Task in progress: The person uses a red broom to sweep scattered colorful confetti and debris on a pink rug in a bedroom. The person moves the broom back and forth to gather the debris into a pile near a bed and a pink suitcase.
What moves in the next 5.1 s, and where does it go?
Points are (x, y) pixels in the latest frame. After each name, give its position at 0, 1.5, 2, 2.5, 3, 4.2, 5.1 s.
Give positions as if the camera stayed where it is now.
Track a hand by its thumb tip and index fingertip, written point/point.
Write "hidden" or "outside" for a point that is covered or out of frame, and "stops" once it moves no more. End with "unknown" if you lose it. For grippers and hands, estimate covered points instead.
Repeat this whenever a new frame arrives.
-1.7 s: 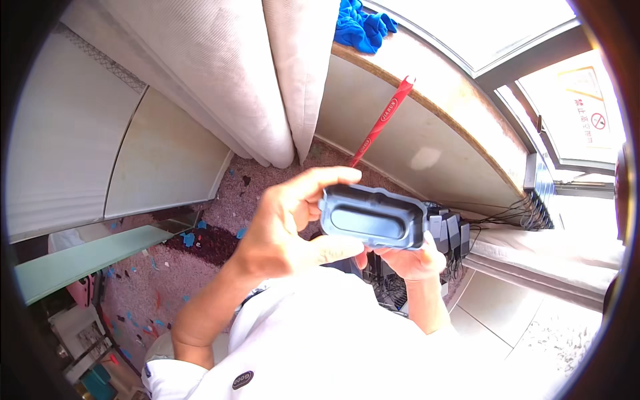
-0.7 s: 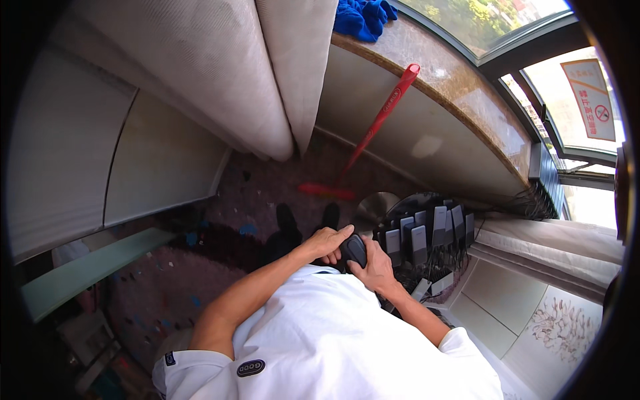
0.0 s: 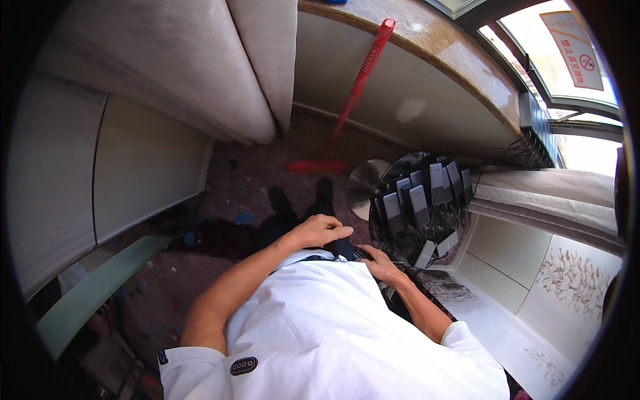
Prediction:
red broom: (355, 93) (384, 47) (372, 78) (382, 122) (383, 168) (307, 243) (277, 258)
left hand: (350, 233)/(340, 229) (389, 65)/(364, 52) (397, 72)/(378, 57) (385, 128)/(378, 119) (386, 182)/(371, 170) (324, 259)/(323, 244) (299, 305)/(296, 284)
right hand: (358, 262)/(358, 249) (392, 175)/(386, 176) (380, 114)/(364, 110) (356, 124)/(353, 129) (355, 162)/(353, 169) (322, 188)/(319, 194) (291, 240)/(292, 241)

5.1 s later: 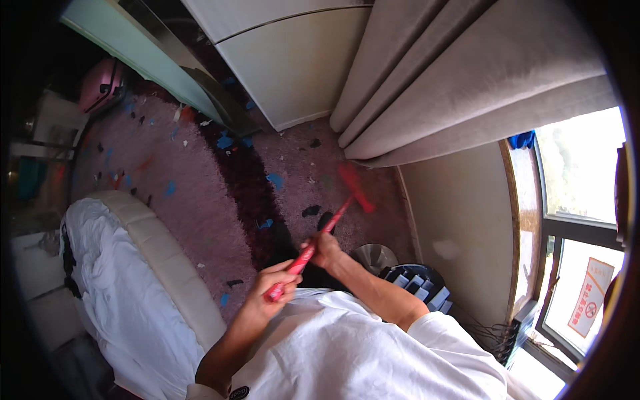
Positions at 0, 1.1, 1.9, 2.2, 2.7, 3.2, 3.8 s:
red broom: (326, 229) (259, 214) (270, 208) (264, 203) (269, 201) (242, 217) (205, 237)
left hand: (295, 276)/(304, 261) (235, 262)/(245, 250) (239, 249)/(251, 237) (240, 236)/(250, 226) (237, 247)/(247, 235) (210, 276)/(221, 264) (192, 298)/(200, 284)
right hand: (315, 233)/(313, 234) (265, 215)/(266, 218) (278, 195)/(281, 197) (271, 191)/(273, 193) (273, 196)/(276, 198) (250, 218)/(254, 223) (216, 242)/(220, 243)

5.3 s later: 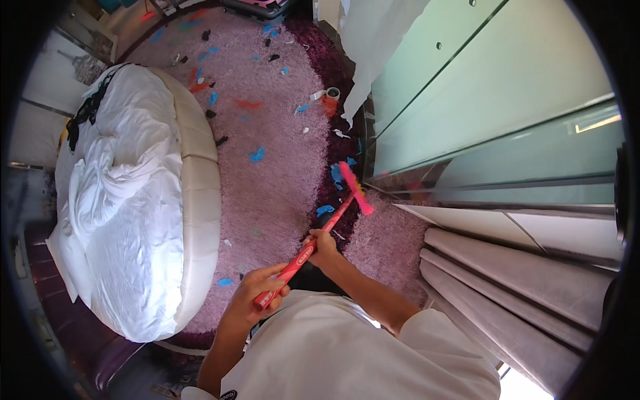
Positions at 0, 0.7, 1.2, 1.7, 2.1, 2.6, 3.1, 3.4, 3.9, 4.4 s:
red broom: (325, 230) (310, 196) (270, 154) (284, 142) (297, 131) (286, 115) (274, 108) (296, 113) (268, 91) (299, 88)
white tape roll: (333, 93) (333, 93) (333, 93) (333, 93) (333, 93) (333, 93) (333, 93) (333, 93) (329, 82) (320, 66)
orange plastic scrap: (330, 106) (330, 106) (330, 106) (330, 106) (330, 106) (330, 106) (330, 106) (330, 106) (317, 65) (299, 19)
small blue plastic scrap: (337, 173) (337, 173) (337, 173) (337, 173) (337, 173) (331, 151) (314, 139) (305, 135) stops
left hand: (280, 281)/(289, 268) (259, 223)/(270, 217) (213, 172)/(228, 171) (247, 130)/(262, 137) (254, 111)/(268, 122) (236, 108)/(250, 117) (229, 106)/(242, 114) (248, 102)/(260, 113) (230, 84)/(238, 93) (256, 61)/(269, 65)
right hand: (309, 229)/(312, 233) (300, 198)/(302, 200) (271, 164)/(271, 169) (296, 146)/(297, 151) (304, 140)/(304, 143) (287, 131)/(288, 134) (275, 125)/(276, 129) (300, 125)/(300, 128) (268, 108)/(269, 111) (306, 105)/(308, 106)

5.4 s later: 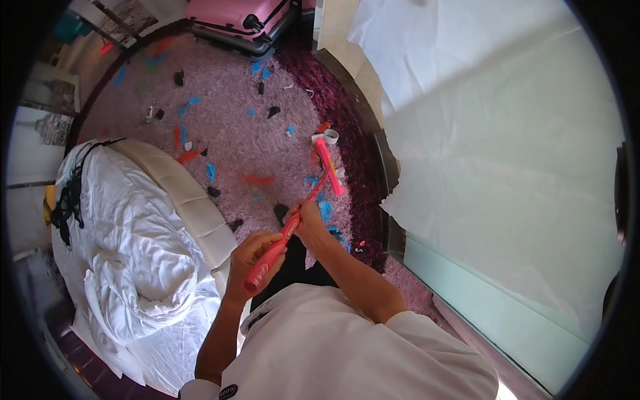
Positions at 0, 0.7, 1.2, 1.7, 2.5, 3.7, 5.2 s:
red broom: (300, 212) (281, 204) (309, 206) (292, 182) (301, 109) (231, 97) (213, 60)
white tape roll: (331, 136) (313, 133) (313, 134) (262, 114) (256, 131) stops
orange plastic scrap: (322, 131) (308, 138) (308, 138) (298, 120) (262, 131) stops
left hand: (281, 251)/(280, 237) (277, 256)/(279, 241) (293, 228)/(299, 223) (284, 211)/(289, 199) (297, 125)/(300, 123) (224, 97)/(227, 99) (211, 45)/(213, 48)
right hand: (298, 199)/(302, 206) (274, 205)/(277, 210) (306, 195)/(308, 200) (292, 165)/(295, 172) (294, 117)/(296, 121) (234, 113)/(237, 116) (215, 86)/(217, 86)

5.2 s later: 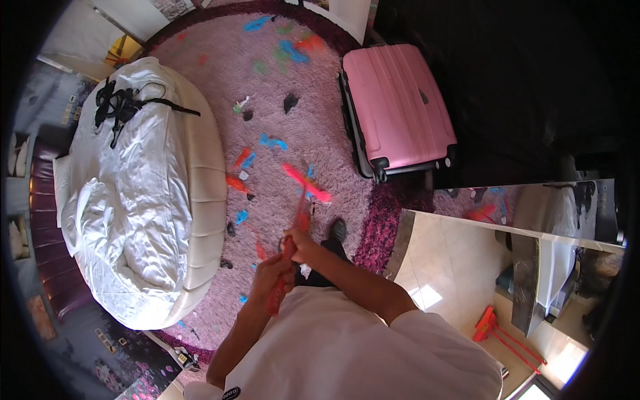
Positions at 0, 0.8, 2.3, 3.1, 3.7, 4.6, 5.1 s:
red broom: (295, 228) (285, 223) (217, 150) (246, 74) (252, 73) (230, 42) (267, 16)
black plastic scrap: (290, 102) (290, 102) (290, 102) (290, 102) (281, 101) (242, 95) (246, 97)
left hand: (289, 263)/(292, 256) (288, 262)/(288, 258) (198, 167)/(205, 165) (250, 66)/(251, 69) (230, 66)/(238, 68) (214, 36)/(219, 38) (264, 2)/(267, 5)
right hand: (283, 230)/(285, 232) (277, 226)/(279, 231) (219, 168)/(222, 171) (240, 94)/(244, 96) (246, 93)/(248, 95) (224, 61)/(225, 63) (261, 34)/(265, 34)

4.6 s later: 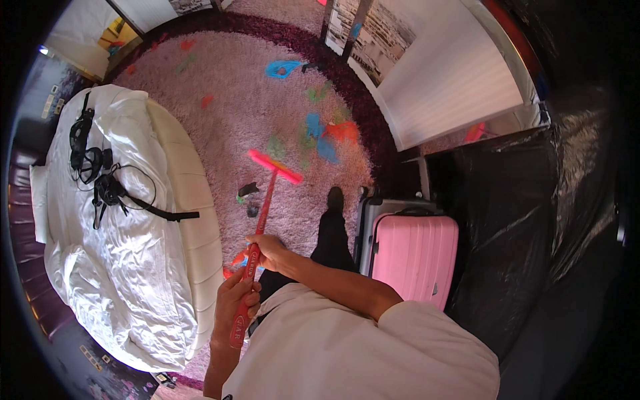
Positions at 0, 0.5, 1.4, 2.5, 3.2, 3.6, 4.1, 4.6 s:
red broom: (259, 232) (316, 175) (312, 154) (257, 151) (300, 113) (300, 104) (258, 131) (289, 126)
red plastic scrap: (342, 131) (342, 131) (310, 139) (215, 143) stops
crumpled blue plastic scrap: (314, 125) (314, 125) (310, 120) (246, 159) stops
flat blue plastic scrap: (327, 150) (327, 150) (327, 150) (327, 150) (309, 110) (308, 97) (283, 97) (283, 97)
green plastic scrap: (275, 146) (275, 146) (275, 146) (244, 145) stops
left hand: (248, 278)/(252, 267) (326, 200)/(326, 195) (312, 161)/(315, 160) (251, 173)/(255, 167) (307, 121)/(308, 120) (307, 108)/(308, 108) (275, 139)/(272, 139) (290, 133)/(291, 133)
right hand: (245, 237)/(247, 242) (297, 186)/(302, 189) (291, 162)/(294, 164) (245, 167)/(250, 171) (285, 135)/(290, 137) (288, 127)/(292, 130) (248, 153)/(254, 153) (279, 143)/(285, 143)

